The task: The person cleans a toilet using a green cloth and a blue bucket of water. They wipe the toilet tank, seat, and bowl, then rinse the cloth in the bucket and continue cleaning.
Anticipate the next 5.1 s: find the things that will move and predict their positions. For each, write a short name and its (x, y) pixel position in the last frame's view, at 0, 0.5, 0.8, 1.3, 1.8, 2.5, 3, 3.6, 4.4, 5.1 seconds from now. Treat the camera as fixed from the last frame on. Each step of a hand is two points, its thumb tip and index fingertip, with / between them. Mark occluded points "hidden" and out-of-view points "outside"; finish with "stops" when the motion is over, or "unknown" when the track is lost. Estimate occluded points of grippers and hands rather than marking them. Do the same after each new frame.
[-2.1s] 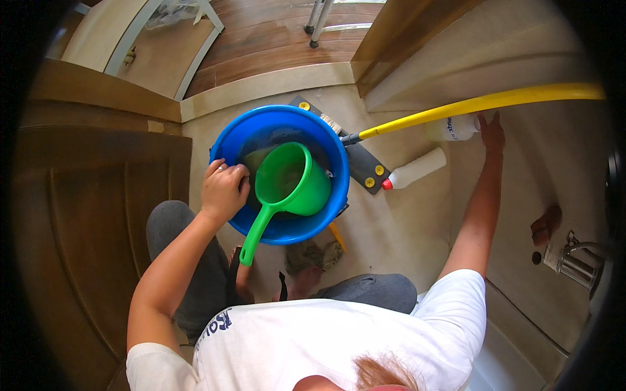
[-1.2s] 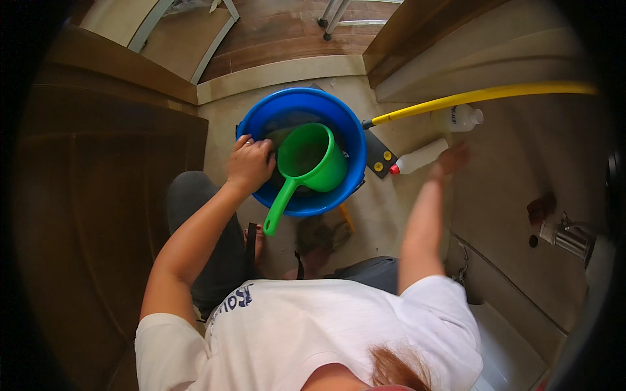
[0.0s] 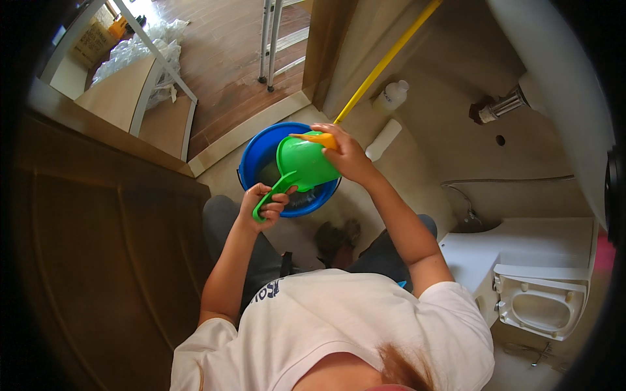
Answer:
green plastic dipper: (306, 163) (360, 172) (397, 177) (365, 192) (381, 173) (389, 149) stops
white bottle with red cap: (383, 140) (383, 140) (383, 140) (385, 137) (424, 133) (405, 141) (401, 141) (411, 142) stops
yellow scraper: (319, 140) (355, 156) (422, 152) (381, 143) (381, 143) (381, 143) (381, 143) (381, 143) (381, 143) hidden
toothbrush: hidden hidden hidden hidden hidden hidden hidden (290, 158) (350, 178) (394, 146)
light green cloth: hidden hidden hidden (280, 170) (280, 170) (280, 170) (280, 170) (280, 170) (290, 180) (309, 178)
left hand: (267, 189)/(294, 188) (315, 186)/(332, 187) (380, 206)/(372, 193) (353, 218)/(348, 206) (368, 195)/(365, 188) (359, 179)/(359, 172) (294, 190)/(290, 175) (285, 204)/(283, 201) (293, 185)/(287, 182) (305, 175)/(305, 171)
right hand: (326, 152)/(317, 129) (374, 157)/(359, 142) (431, 167)/(424, 154) (377, 157)/(367, 147) (419, 136)/(431, 125) (414, 141)/(420, 126) (411, 133)/(418, 122) (308, 166)/(308, 166) (368, 182)/(364, 180) (322, 169)/(319, 155)

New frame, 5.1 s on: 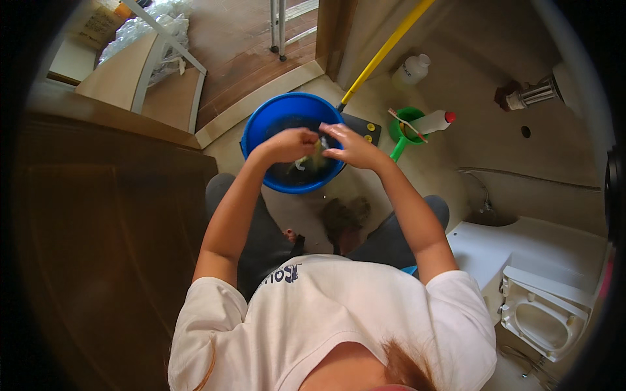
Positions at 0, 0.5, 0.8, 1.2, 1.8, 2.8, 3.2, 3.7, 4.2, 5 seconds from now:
light green cloth: (311, 154) (304, 111) (316, 142) (311, 156) (305, 160) (287, 158) (269, 160) (296, 166) (411, 121) (411, 122)
left hand: (309, 151)/(310, 146) (314, 154)/(303, 132) (300, 153)/(298, 133) (280, 153)/(304, 141) (287, 132)/(305, 133) (323, 147)/(320, 156) (323, 155)/(309, 160) (329, 135)/(322, 149) (301, 163)/(295, 147) (314, 158)/(311, 145)
right hand: (328, 145)/(325, 130) (297, 89)/(306, 95) (339, 134)/(337, 140) (333, 134)/(309, 136) (334, 157)/(316, 154) (285, 175)/(289, 170) (273, 178)/(273, 174) (295, 161)/(299, 152) (415, 111)/(425, 109) (323, 141)/(322, 138)

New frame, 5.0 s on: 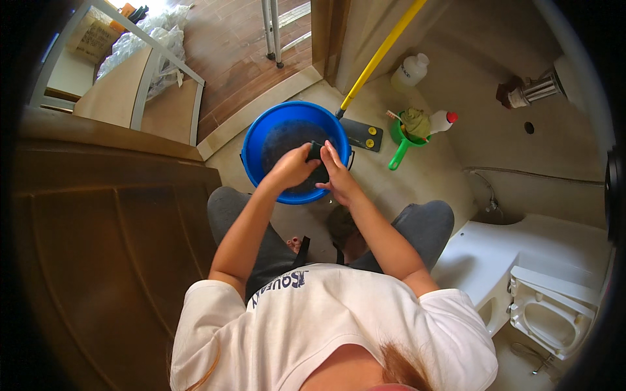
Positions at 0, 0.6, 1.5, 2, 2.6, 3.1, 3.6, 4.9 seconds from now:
dark green scouring sponge: (316, 160) (312, 162) (415, 115) (424, 118) stops
dirty olive rag: (340, 223) (340, 223) (340, 223) (352, 218) (356, 203) (361, 196) (364, 191) (364, 191)
left hand: (317, 166)/(314, 153) (293, 163)/(289, 152) (310, 182)/(303, 184) (320, 178)/(314, 179) (325, 190)/(313, 185) (333, 201)/(315, 188) (331, 206)/(317, 195) (248, 361)/(247, 352)
right hand: (325, 149)/(325, 146) (306, 151)/(312, 166) (403, 119)/(420, 112) (361, 211)/(364, 204) (374, 203)/(375, 198) (294, 149)/(298, 145) (317, 196)/(317, 195) (462, 339)/(440, 339)

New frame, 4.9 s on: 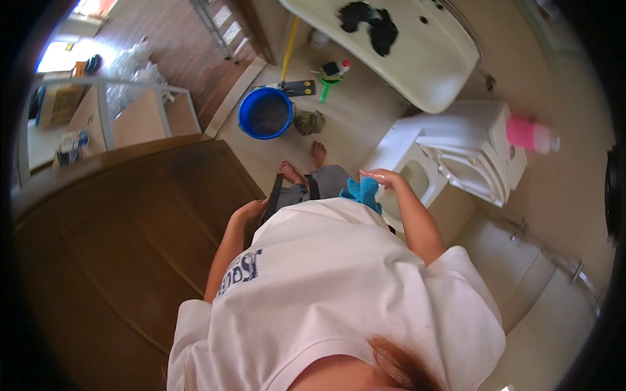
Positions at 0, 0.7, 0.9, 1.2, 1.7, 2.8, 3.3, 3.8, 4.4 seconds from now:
blue towel: (362, 194) (372, 188) (371, 191) (380, 177) stops
left hand: (272, 198)/(272, 206) (335, 172)/(339, 166) (342, 175)/(348, 174) (308, 157)/(315, 149) (275, 147)/(279, 137) (267, 149)/(268, 135) (265, 150)/(267, 136) stops
right hand: (360, 171)/(363, 181) (355, 154)/(354, 150) (353, 155)/(355, 152) (393, 178)/(395, 162) (385, 234)/(393, 234) (387, 221)/(389, 215) stops

